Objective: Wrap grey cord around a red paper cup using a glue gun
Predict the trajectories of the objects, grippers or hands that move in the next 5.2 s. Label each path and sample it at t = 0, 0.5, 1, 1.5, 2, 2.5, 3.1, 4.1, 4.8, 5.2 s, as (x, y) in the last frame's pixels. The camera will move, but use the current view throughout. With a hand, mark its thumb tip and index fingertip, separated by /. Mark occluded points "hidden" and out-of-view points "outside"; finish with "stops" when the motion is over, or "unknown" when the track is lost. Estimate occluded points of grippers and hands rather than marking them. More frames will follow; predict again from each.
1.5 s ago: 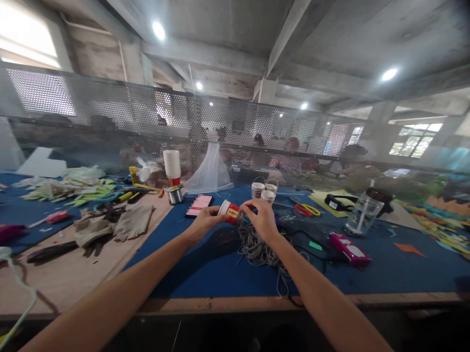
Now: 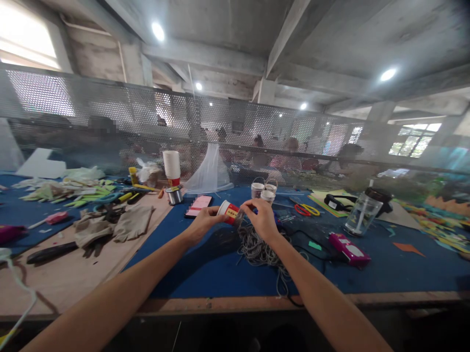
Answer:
grey cord: (259, 246) (259, 247) (260, 246) (260, 246) (260, 246) (261, 246) (261, 247) (261, 248) (269, 246) (269, 246)
left hand: (230, 217)/(232, 214) (230, 217)/(232, 215) (230, 217)/(232, 215) (230, 218)/(233, 215) (230, 218)/(233, 216) (230, 219)/(233, 217) (227, 214)/(230, 210) stops
right hand: (243, 206)/(243, 210) (243, 206)/(243, 209) (243, 205)/(243, 209) (243, 206)/(243, 209) (242, 205)/(244, 210) (243, 206)/(244, 209) (244, 204)/(242, 200) (238, 219)/(238, 201) (263, 205)/(263, 206) (268, 216)/(274, 214)

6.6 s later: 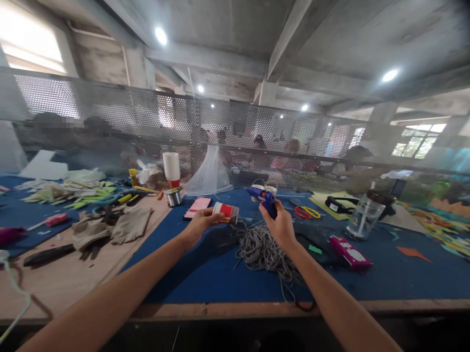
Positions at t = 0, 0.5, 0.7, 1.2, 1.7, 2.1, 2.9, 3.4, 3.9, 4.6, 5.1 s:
blue hot glue gun: (264, 199) (262, 205) (260, 207) (258, 209) (255, 215) (253, 216) stops
right hand: (262, 208)/(266, 203) (257, 212)/(258, 211) (255, 213)/(257, 213) (253, 216)/(255, 218) (249, 221)/(252, 221) (248, 222)/(253, 222) stops

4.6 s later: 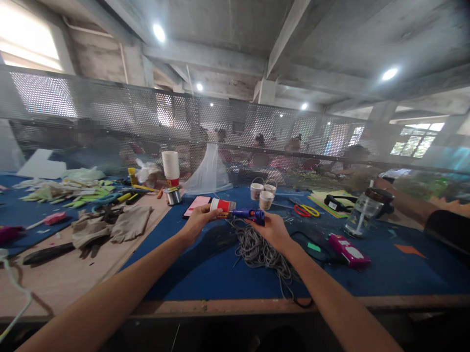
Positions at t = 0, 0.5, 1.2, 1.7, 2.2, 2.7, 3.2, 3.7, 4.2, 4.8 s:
blue hot glue gun: (251, 215) (250, 216) (250, 216) (252, 215) (254, 215) (256, 213) (257, 209) (267, 201) (269, 213) (269, 220)
right hand: (248, 221)/(254, 221) (248, 222)/(254, 222) (249, 223)/(253, 222) (250, 221)/(254, 220) (250, 220)/(255, 218) (250, 218)/(256, 218) (251, 216)/(255, 213) (266, 204)/(269, 214) (270, 212)/(277, 223) (268, 211)/(271, 212)

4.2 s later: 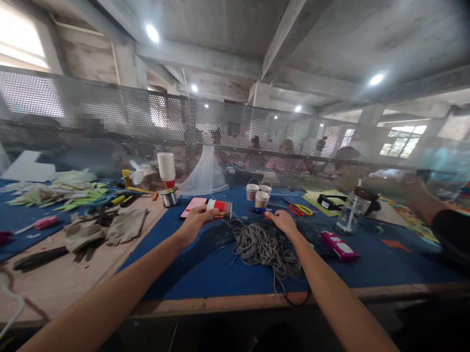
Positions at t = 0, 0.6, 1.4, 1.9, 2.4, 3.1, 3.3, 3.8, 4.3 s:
grey cord: (264, 245) (264, 245) (251, 246) stops
left hand: (219, 209)/(221, 209) (220, 210)/(222, 209) (221, 211)/(223, 211) (224, 214)/(226, 215) stops
right hand: (266, 212)/(273, 222) (264, 210)/(267, 212) (234, 211)/(236, 213) stops

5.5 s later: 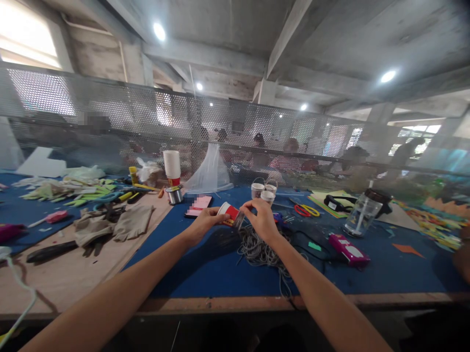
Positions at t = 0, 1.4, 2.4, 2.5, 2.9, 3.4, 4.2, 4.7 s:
red and white paper cup: (230, 214) (231, 215) (226, 209) (226, 209) (224, 207) stops
blue hot glue gun: (278, 218) (278, 218) (278, 218) (278, 218) (278, 218) (278, 218) (271, 215) (269, 197)
grey cord: (259, 246) (260, 247) (260, 249) (260, 249) (260, 248) (262, 246) (270, 247) (270, 247)
left hand: (231, 216)/(232, 218) (231, 218)/(234, 218) (226, 210)/(229, 208) (226, 210)/(228, 209) (224, 208)/(225, 208) stops
right hand: (242, 207)/(243, 211) (242, 208)/(242, 212) (236, 217)/(239, 203) (236, 217)/(239, 202) (241, 210)/(240, 210) (248, 205)/(246, 207) (277, 218)/(283, 224) (273, 202)/(273, 204)

